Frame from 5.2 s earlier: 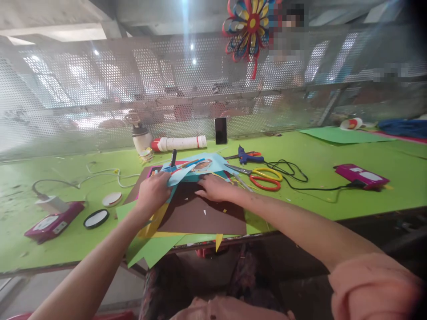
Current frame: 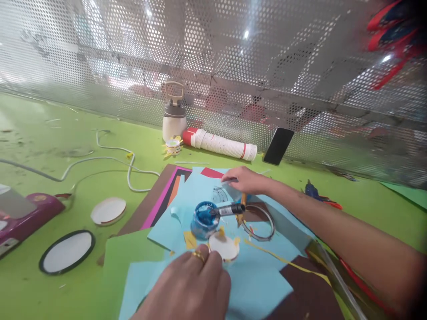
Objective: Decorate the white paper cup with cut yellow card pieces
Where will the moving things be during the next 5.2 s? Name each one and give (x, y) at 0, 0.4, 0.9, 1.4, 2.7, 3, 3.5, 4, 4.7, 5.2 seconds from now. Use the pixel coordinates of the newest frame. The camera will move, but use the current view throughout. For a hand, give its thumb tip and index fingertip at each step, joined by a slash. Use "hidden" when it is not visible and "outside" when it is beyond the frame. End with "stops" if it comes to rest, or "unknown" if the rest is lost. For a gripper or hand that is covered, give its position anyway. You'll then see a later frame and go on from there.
light blue card with round cutout: hidden (214, 244) (214, 218) (212, 210) (203, 265) stops
large light blue card sheet: (274, 227) (274, 226) (292, 239) (292, 233) (310, 255) stops
dark brown card sheet: (307, 293) (307, 293) (241, 288) (261, 286) (250, 315) outside (252, 313) (286, 305) stops
small blue ink bottle: (206, 220) (206, 220) (206, 220) (206, 220) (217, 217) (204, 191) (200, 190) (203, 192) (218, 190) (224, 186)
black marker: (228, 211) (228, 211) (228, 211) (228, 211) (228, 211) (228, 211) (228, 211) (217, 176) (240, 175) (232, 164)
right hand: (233, 185)/(222, 186) (244, 185)/(234, 177) outside outside outside outside outside (216, 175)/(214, 168) (246, 171)/(233, 152) (214, 191)/(219, 180)

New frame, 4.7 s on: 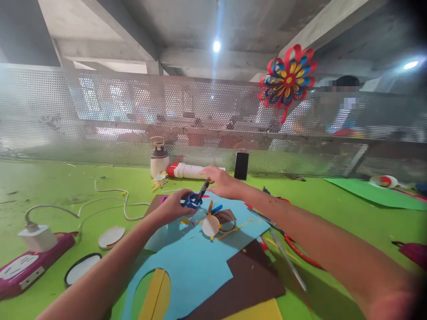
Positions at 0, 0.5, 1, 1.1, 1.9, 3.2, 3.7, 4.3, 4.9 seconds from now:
small blue ink bottle: (192, 204) (198, 200) (233, 174) (230, 177) stops
black marker: (203, 189) (199, 184) (237, 164) (233, 167) stops
white paper cup base with yellow bits: (211, 226) (211, 226) (211, 226) (211, 226) (211, 226) (200, 229) (189, 237) (186, 246) (186, 246)
left hand: (196, 212)/(197, 196) (200, 206)/(198, 191) (191, 193)/(188, 200) (190, 194)/(185, 203) (192, 207)/(192, 206) (186, 229)/(190, 237) (180, 232)/(179, 242) (160, 242)/(168, 236) outside/(154, 316)
right hand: (209, 187)/(199, 176) (189, 204)/(194, 198) (231, 172)/(233, 170) (229, 174)/(231, 172) (238, 229)/(240, 234) (238, 229)/(231, 219) (251, 237)/(238, 228) (240, 236)/(240, 243) outside

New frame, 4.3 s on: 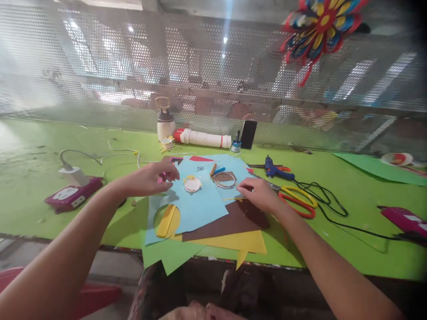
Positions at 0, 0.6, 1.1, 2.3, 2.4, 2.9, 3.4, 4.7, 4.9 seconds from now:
light blue card with round cutout: (190, 207) (190, 207) (190, 207) (190, 193) (192, 188) (190, 183) (187, 176) (185, 174) (185, 173)
dark brown card sheet: (230, 221) (230, 221) (230, 221) (215, 215) (210, 209) (214, 195) (214, 189) hidden hidden
yellow card sheet: (237, 242) (237, 242) (232, 239) (221, 225) (217, 218) (221, 198) (203, 190) (200, 185) (200, 185)
light green card sheet: (172, 253) (172, 253) (172, 253) (172, 253) (172, 253) (172, 253) (196, 227) (163, 205) (159, 197)
left hand: (170, 185)/(177, 182) (166, 233)/(168, 227) (217, 261)/(216, 256) (175, 208)/(193, 198) (176, 201)/(190, 196) (185, 220)/(189, 190) (193, 253)/(197, 225) (194, 211)/(200, 211) (194, 205)/(202, 204)
right hand: (238, 188)/(238, 194) (256, 251)/(256, 245) (251, 247)/(251, 245) (243, 221)/(227, 208) (239, 214)/(226, 205) (243, 198)/(233, 197) (242, 192)/(234, 194) unknown

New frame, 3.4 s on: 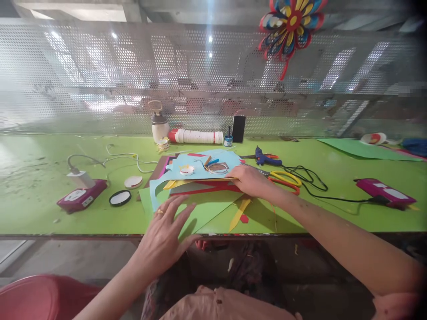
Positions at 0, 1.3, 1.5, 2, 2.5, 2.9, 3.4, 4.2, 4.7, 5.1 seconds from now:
dark brown card sheet: (210, 180) hidden hidden hidden (222, 182) (230, 176) (230, 181) (229, 179) (221, 187) (216, 187)
yellow card sheet: (200, 181) (197, 177) (197, 176) (198, 174) (217, 187) (222, 181) (226, 187) (227, 183) (223, 196) (227, 201)
light green card sheet: (197, 212) (167, 197) (162, 189) (162, 181) (163, 185) stops
small brown card strip: hidden hidden hidden hidden hidden hidden hidden hidden (232, 181) (218, 177)
left hand: (195, 231)/(197, 208) (193, 199)/(199, 200) (193, 194)/(200, 193) (188, 187)/(195, 186) (206, 195)/(212, 187) (204, 180)/(205, 184) (213, 190)/(213, 189) (211, 185)/(212, 187) (210, 196)/(215, 198) (215, 181)/(218, 181)

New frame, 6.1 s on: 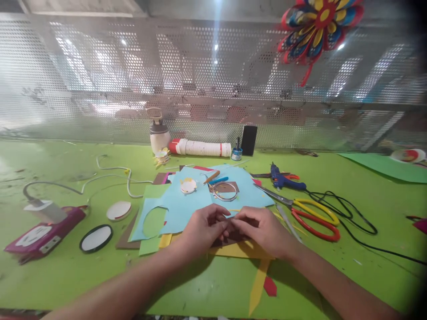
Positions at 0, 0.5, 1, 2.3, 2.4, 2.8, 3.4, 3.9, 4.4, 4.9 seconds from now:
small brown card strip: (230, 222) (229, 224) (213, 203) (226, 215) (226, 217) (225, 214) (222, 210) (217, 199) (218, 202) (222, 205)
blue hot glue gun: (284, 180) (284, 180) (284, 180) (284, 180) (284, 180) (284, 180) (280, 178) (296, 167) (272, 209) (272, 210)
left hand: (233, 224)/(230, 216) (231, 221)/(227, 227) (216, 201)/(214, 204) (229, 212)/(226, 218) (229, 212)/(226, 219) (228, 210)/(225, 215) (224, 207)/(224, 212) (217, 198)/(217, 200) (219, 199)/(218, 203) (225, 203)/(223, 207)
right hand: (233, 220)/(233, 227) (231, 223)/(235, 232) (267, 188)/(264, 191) (285, 182)/(283, 188) (289, 182)/(287, 187) (289, 191)/(288, 190) (282, 181)/(281, 175) (292, 179)/(283, 175) (281, 221)/(262, 219) (280, 223)/(260, 217)

